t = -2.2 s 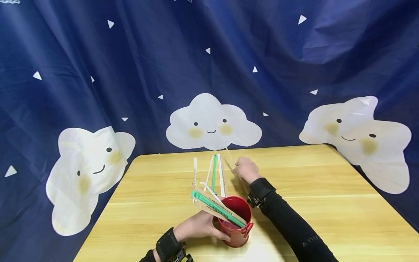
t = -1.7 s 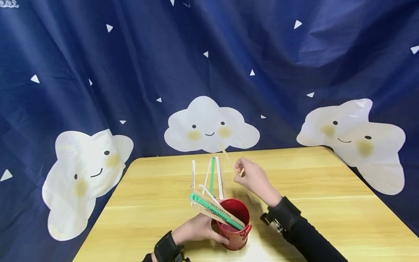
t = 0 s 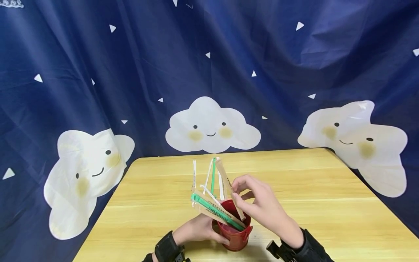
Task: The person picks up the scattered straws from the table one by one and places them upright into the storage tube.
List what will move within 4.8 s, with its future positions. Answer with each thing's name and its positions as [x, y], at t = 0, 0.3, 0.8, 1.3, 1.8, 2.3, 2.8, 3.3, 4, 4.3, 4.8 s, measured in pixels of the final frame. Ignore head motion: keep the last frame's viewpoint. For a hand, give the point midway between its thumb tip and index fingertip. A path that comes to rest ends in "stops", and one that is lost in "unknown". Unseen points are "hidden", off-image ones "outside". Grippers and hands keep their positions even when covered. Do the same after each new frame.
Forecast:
wide brown paper-wrapped straw: [230, 189] [229, 192] [226, 195] [215, 206] stops
thin brown paper-wrapped straw: [222, 177] [222, 177] [222, 177] [222, 177] [222, 177] [222, 177] [222, 177] [226, 175] [229, 176] [229, 173] [224, 165]
right hand: [233, 195] [230, 195] [230, 194] [230, 192] [231, 186] [224, 178] [222, 176] [225, 177] [227, 176] [228, 175] [225, 167]

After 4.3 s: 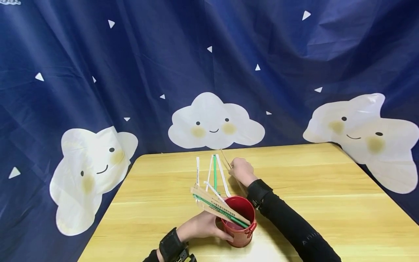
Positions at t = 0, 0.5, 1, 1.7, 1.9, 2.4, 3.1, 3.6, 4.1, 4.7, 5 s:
thin brown paper-wrapped straw: [232, 170] [227, 162] [231, 160] [233, 177] [232, 179] [231, 181] [223, 200] stops
right hand: [231, 172] [229, 164] [234, 165] [236, 183] [234, 184] [234, 185] [233, 184] [233, 181] [234, 177] [227, 174] [223, 175]

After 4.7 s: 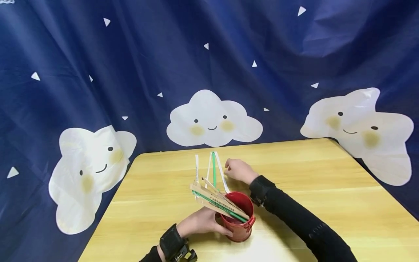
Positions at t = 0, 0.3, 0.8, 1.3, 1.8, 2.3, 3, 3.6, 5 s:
wide white paper-wrapped straw: [222, 172] [222, 172] [230, 169] [230, 167] [229, 160] [236, 150] [227, 165] [225, 168] [223, 193]
right hand: [226, 171] [221, 172] [226, 171] [227, 168] [230, 163] [237, 159] [230, 174] stops

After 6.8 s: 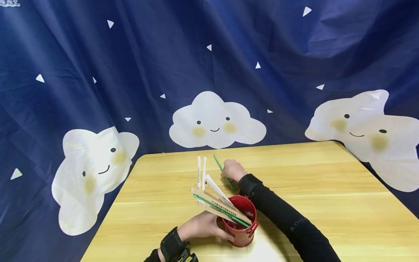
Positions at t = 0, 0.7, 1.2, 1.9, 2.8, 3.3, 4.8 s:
green wrapped straw: [225, 173] [229, 161] [243, 153] [234, 170] [231, 174] [228, 196] [228, 196]
right hand: [223, 176] [231, 167] [245, 165] [237, 180] [235, 183] [233, 186] [213, 172]

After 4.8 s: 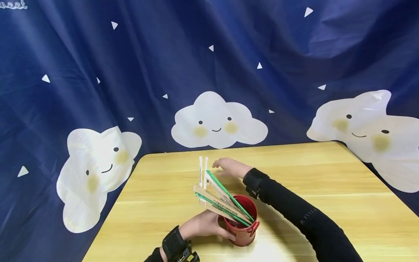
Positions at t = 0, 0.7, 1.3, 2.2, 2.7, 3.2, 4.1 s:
thin white paper-wrapped straw: [206, 174] [206, 174] [207, 173] [208, 173] [210, 170] [213, 158] [245, 173]
right hand: [215, 171] [205, 178] [205, 173] [208, 169] [209, 167] [211, 156] [250, 172]

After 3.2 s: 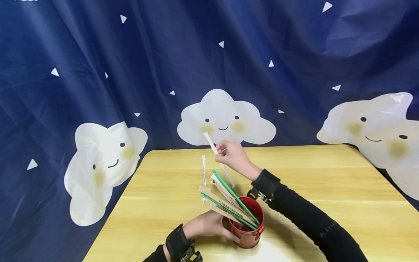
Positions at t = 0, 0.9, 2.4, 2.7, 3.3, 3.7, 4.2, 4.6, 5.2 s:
thin white paper-wrapped straw: [220, 159] [257, 178] [252, 182] [237, 197] stops
right hand: [217, 155] [258, 175] [254, 180] [253, 180] [252, 178] [243, 177] [217, 173] [205, 173] [201, 173]

